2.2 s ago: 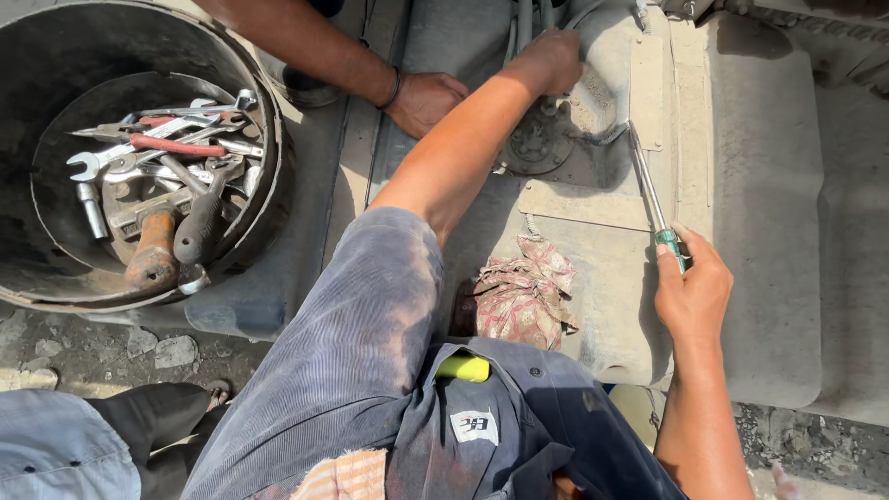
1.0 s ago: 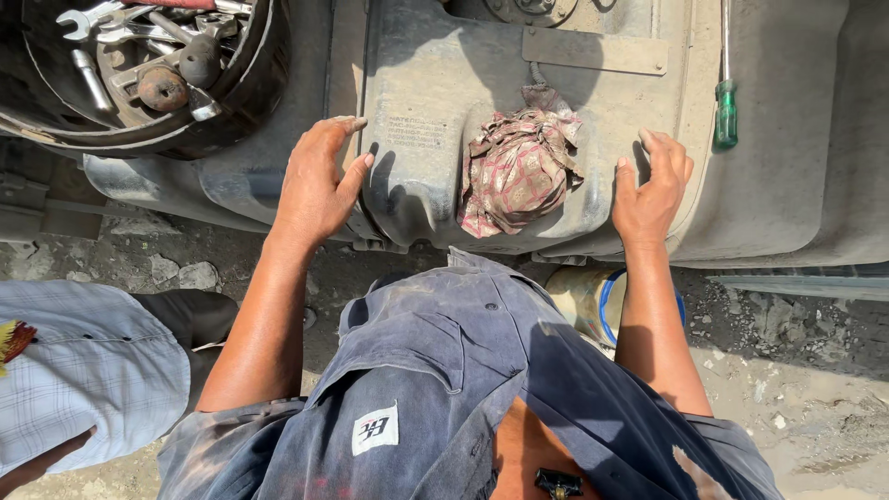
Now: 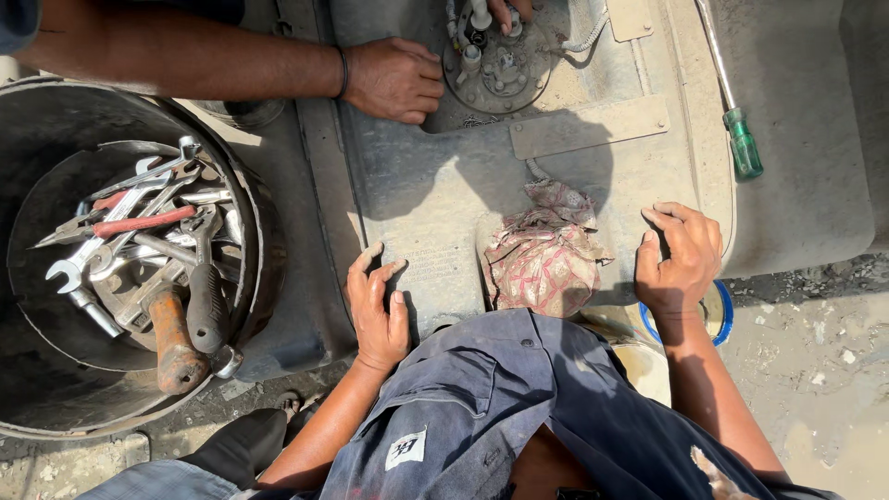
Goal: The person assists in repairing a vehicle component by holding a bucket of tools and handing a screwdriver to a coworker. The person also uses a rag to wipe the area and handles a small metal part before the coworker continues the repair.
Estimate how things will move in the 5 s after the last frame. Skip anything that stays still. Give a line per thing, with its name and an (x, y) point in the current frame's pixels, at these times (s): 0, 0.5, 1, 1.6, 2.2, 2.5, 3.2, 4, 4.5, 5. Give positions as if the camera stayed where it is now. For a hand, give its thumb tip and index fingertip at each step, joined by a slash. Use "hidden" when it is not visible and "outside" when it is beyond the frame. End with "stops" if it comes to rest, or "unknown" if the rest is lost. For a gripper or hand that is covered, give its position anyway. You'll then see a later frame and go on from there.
right hand: (650, 237)/(645, 215) (651, 232)/(647, 215) (653, 235)/(647, 217) (652, 235)/(647, 213) (653, 233)/(646, 212) (650, 231)/(645, 214) (653, 238)/(648, 220) (655, 237)/(651, 220) (655, 233)/(650, 213) (661, 249)/(654, 231)

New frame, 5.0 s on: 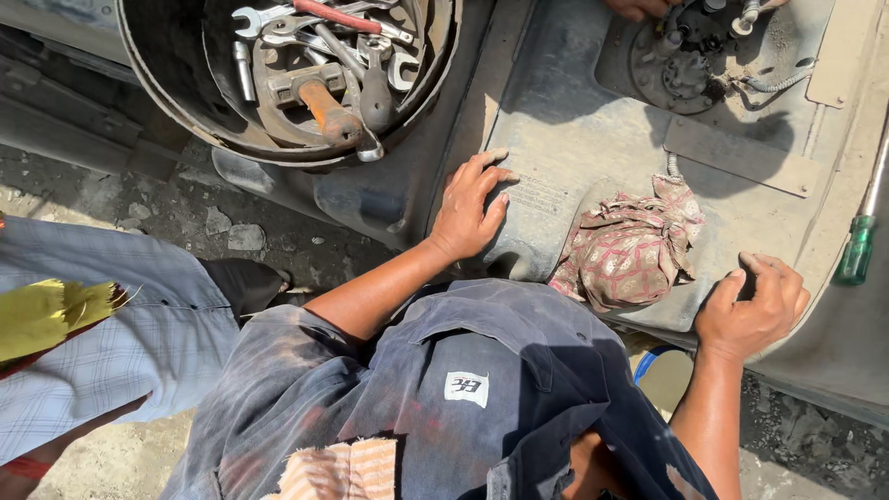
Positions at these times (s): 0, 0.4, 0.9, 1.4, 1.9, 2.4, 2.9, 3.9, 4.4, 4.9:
left hand: (505, 200)/(510, 179) (460, 181)/(481, 163) (523, 203)/(529, 178) (528, 198)/(528, 173) (528, 195)/(526, 170) (530, 199)/(529, 174) stops
right hand: (734, 285)/(737, 265) (730, 280)/(735, 261) (720, 267)/(729, 250) (717, 267)/(731, 249) (717, 266)/(731, 248) (668, 246)/(692, 205) (662, 212)/(668, 191) (697, 92)/(696, 50) stops

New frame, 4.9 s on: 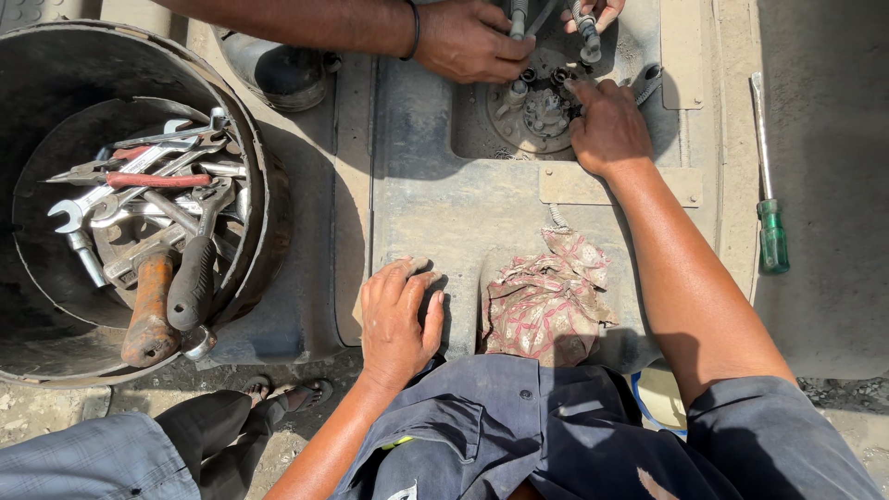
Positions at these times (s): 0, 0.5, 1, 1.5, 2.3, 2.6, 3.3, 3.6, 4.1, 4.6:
grey cable with connector: (645, 89) (615, 44) (616, 38) (616, 55) (624, 50) (617, 50) (629, 94) stops
left hand: (438, 297)/(431, 276) (433, 294)/(427, 271) (432, 292)/(427, 270) (434, 295)/(427, 273) (438, 296)/(430, 275) (439, 297)/(431, 276) (430, 288)/(422, 268) (436, 288)/(425, 272) (228, 365)/(194, 359) unknown
right hand: (583, 124)/(579, 85) (602, 52)/(618, 23) (607, 46)/(609, 36) (597, 69)/(618, 16) (613, 56)/(633, 22) (608, 53)/(615, 21) (590, 205)/(598, 140) (525, 341)/(514, 305) (520, 319)/(514, 292) (515, 309)/(512, 294)

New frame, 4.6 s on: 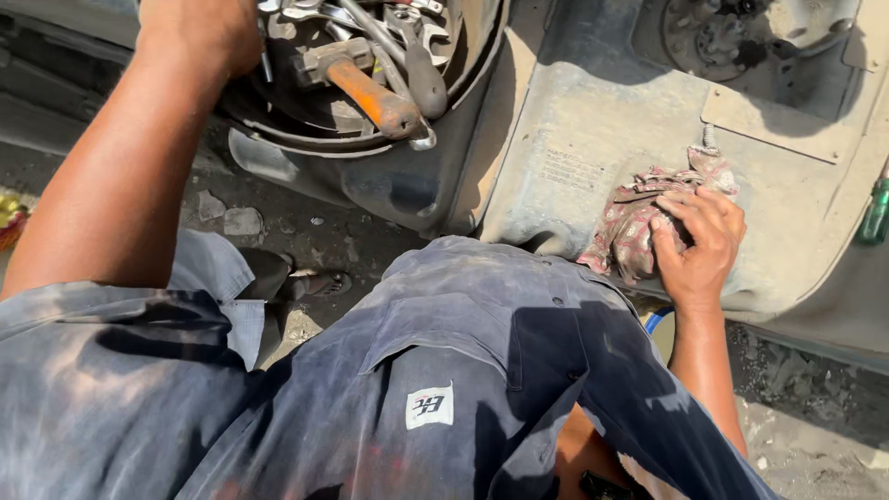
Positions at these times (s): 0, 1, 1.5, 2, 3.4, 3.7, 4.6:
grey cable with connector: (811, 47) (811, 47) (811, 47) (811, 47) (718, 49) (720, 50) (736, 57)
right hand: (655, 223)/(660, 208) (652, 232)/(655, 216) (647, 243)/(655, 226) (688, 215)/(688, 194) (723, 54)/(711, 48) (731, 53)/(724, 47) (716, 68)/(725, 54)

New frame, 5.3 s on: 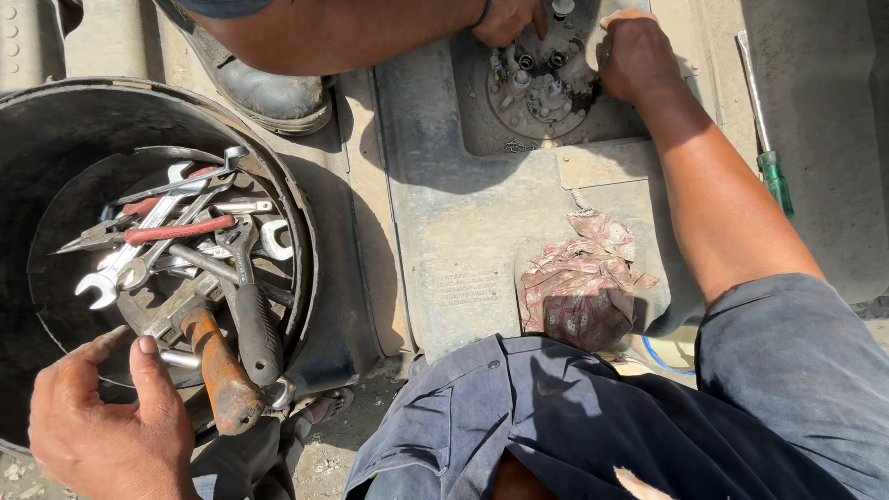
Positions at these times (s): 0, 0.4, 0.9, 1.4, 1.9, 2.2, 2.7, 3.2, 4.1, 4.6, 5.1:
grey cable with connector: (600, 49) (589, 72) (601, 82) (615, 82) (631, 83) stops
left hand: (143, 375)/(126, 373) (141, 375)/(123, 373) (140, 379)/(122, 373) (145, 378)/(123, 375) (142, 387)/(117, 381) (147, 386)/(121, 381) (146, 387)/(121, 384) (139, 391)/(119, 387) (67, 401)/(12, 408) unknown
right hand: (603, 63)/(604, 47) (589, 76)/(578, 75) (611, 89)/(600, 90) (615, 78)/(605, 84) (560, 98)/(545, 77) (549, 73)/(538, 67) (552, 59)/(566, 36) (579, 33)/(577, 10) (425, 14)/outside (454, 36)/(453, 28) (424, 33)/(425, 27)

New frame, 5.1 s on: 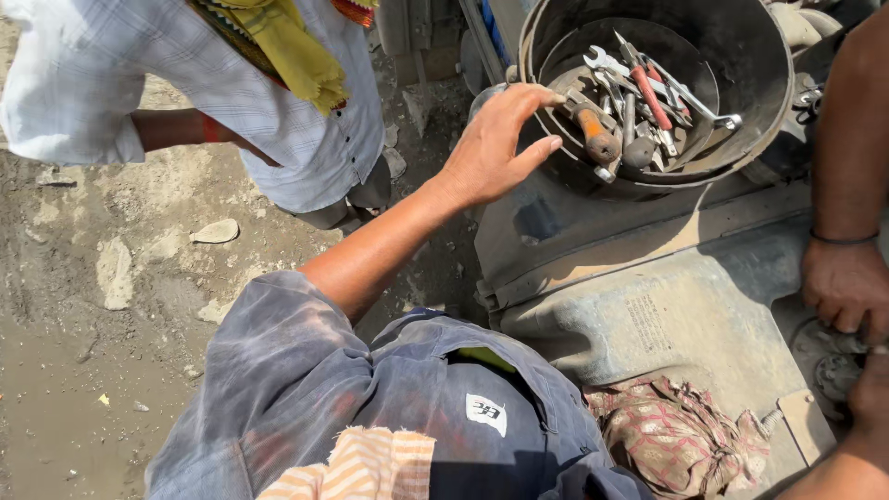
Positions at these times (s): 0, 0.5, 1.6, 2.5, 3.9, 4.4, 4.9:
left hand: (554, 144)/(552, 98) (631, 159)/(662, 126) (628, 159)/(637, 144) (625, 145)/(632, 133) (734, 358)/(757, 484) (742, 379)/(760, 402) (691, 412)/(708, 392)
right hand: (856, 331)/(856, 330) outside outside/(827, 492) (881, 453)/outside outside outside outside

